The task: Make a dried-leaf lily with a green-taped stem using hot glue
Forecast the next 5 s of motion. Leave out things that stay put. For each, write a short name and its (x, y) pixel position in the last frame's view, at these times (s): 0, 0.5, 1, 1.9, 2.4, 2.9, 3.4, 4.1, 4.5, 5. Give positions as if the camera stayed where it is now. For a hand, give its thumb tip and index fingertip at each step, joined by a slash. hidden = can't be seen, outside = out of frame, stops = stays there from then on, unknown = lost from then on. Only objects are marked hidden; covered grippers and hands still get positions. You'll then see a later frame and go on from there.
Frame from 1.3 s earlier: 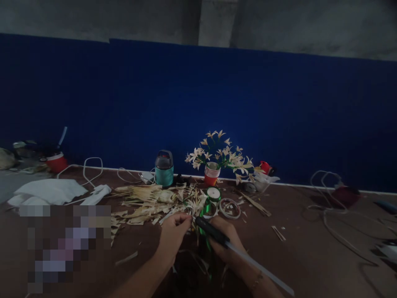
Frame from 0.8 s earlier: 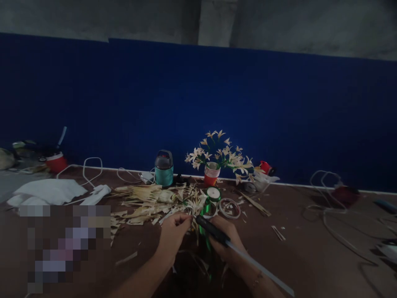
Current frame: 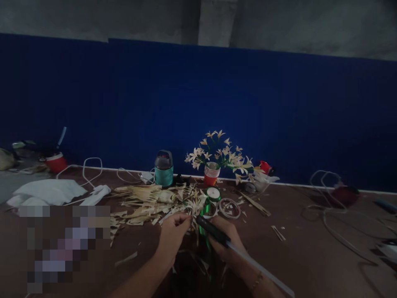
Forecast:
black hot glue gun: (213, 231) (213, 231) (212, 231) (225, 226) (237, 223) stops
shiny green ribbon tape: (207, 247) (207, 247) (207, 247) (207, 247) (207, 247) (198, 232) (194, 218) (195, 216) (198, 218) (201, 226)
left hand: (191, 219)/(192, 222) (192, 218)/(193, 221) (193, 218)/(193, 222) (191, 214)/(191, 216) (183, 204)/(181, 206) (186, 207)/(185, 209) (185, 213)/(184, 212) (188, 212)/(184, 216) (195, 217)/(192, 222) (191, 215)/(190, 222)
right hand: (212, 236)/(213, 238) (212, 236)/(213, 239) (214, 236)/(213, 235) (229, 236)/(228, 231) (255, 228)/(243, 211) (205, 239)/(204, 244) (200, 217)/(205, 223) (202, 219)/(203, 225) (198, 220)/(200, 225) (198, 219)/(198, 224)

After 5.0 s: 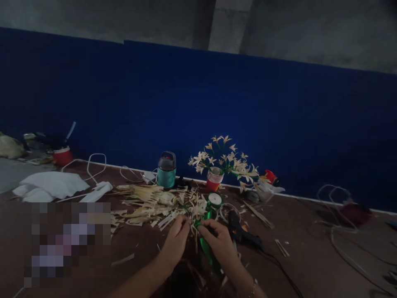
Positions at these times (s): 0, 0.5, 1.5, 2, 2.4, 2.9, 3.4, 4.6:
dried-leaf lily: (197, 214) (199, 216) (201, 221) (202, 222) (202, 222) (204, 223) (200, 220) (196, 222)
left hand: (192, 220)/(190, 228) (194, 224)/(193, 229) (195, 227)/(194, 233) (197, 224)/(192, 234) (198, 226)/(192, 232) (197, 228)/(192, 233) stops
right hand: (198, 226)/(198, 230) (198, 224)/(200, 231) (199, 223)/(201, 230) (199, 225)/(199, 228) (199, 227)/(200, 229) (199, 225)/(201, 227) (205, 231)/(207, 208) (205, 228)/(205, 229)

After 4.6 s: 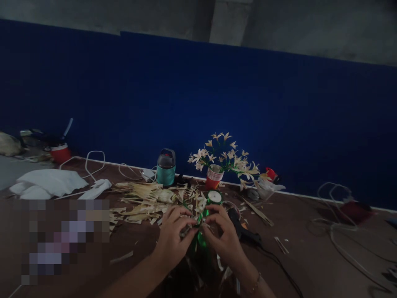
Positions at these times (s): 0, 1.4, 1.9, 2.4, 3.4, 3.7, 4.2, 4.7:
shiny green ribbon tape: (201, 234) (198, 226) (202, 232) (200, 231) (200, 230) (199, 232) (200, 236) (200, 237)
right hand: (204, 226)/(205, 227) (197, 229)/(202, 212) (200, 226)/(207, 232) (200, 227)/(206, 231) (200, 226)/(202, 228) (204, 226)/(205, 210) (204, 228)/(203, 217) (204, 228)/(203, 215)

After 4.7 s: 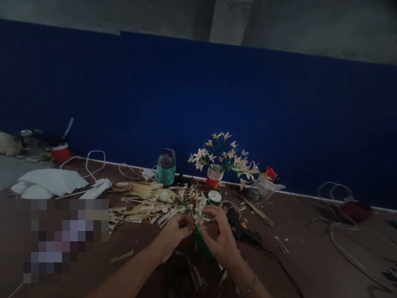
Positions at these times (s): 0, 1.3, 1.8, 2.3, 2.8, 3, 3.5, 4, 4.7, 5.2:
dried-leaf lily: (200, 216) (197, 215) (201, 220) (203, 220) (205, 223) (204, 223) (204, 221) (200, 218) (205, 223) (204, 221)
shiny green ribbon tape: (200, 236) (197, 226) (202, 238) stops
left hand: (199, 227)/(193, 226) (197, 221)/(191, 228) (201, 228)/(195, 233) (198, 229)/(195, 231) (201, 229)/(193, 233) (202, 234)/(193, 236) (197, 230)/(194, 232) (198, 226)/(192, 226) (198, 235)/(194, 234) (192, 230)/(195, 234)
right hand: (204, 227)/(203, 215) (195, 230)/(201, 236) (201, 229)/(199, 223) (200, 225)/(202, 227) (201, 232)/(197, 223) (201, 231)/(199, 227) (200, 227)/(201, 226) (199, 230)/(204, 230) (201, 230)/(202, 228) (199, 225)/(199, 222)

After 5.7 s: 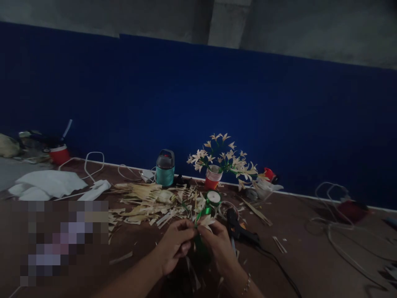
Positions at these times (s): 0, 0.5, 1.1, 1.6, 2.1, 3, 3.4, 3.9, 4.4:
dried-leaf lily: (205, 222) (201, 223) (199, 227) (197, 231) (199, 231) (197, 231) (199, 233) (198, 232) (200, 243)
shiny green ribbon tape: (200, 238) (197, 225) (199, 221) (200, 225) (197, 226) (199, 221) (199, 225) (199, 221) (199, 221)
right hand: (199, 227)/(199, 226) (201, 229)/(204, 210) (205, 228)/(200, 228) (197, 233)/(199, 235) (198, 233)/(197, 225) (196, 237)/(198, 237) (196, 237)/(194, 227) (202, 233)/(199, 234) (195, 238)/(197, 239)

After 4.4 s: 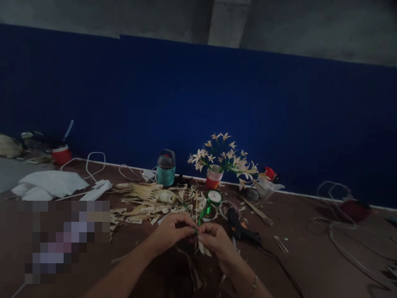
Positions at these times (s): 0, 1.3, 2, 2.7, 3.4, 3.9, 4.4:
dried-leaf lily: (201, 243) (199, 238) (200, 244) (196, 230) (195, 229) (196, 236) (198, 244)
shiny green ribbon tape: (200, 220) (201, 222) (199, 225) (202, 231) (193, 239) (194, 229) (199, 227)
left hand: (197, 232)/(195, 232) (195, 227)/(195, 230) (197, 228)/(194, 231) (194, 224)/(193, 228) (194, 223)/(194, 225) (193, 226)/(192, 224) (196, 229)/(192, 232)
right hand: (197, 237)/(198, 238) (196, 233)/(198, 237) (197, 234)/(197, 239) (199, 232)/(198, 233) (201, 229)/(198, 232) (196, 233)/(197, 236) (200, 237)/(197, 239)

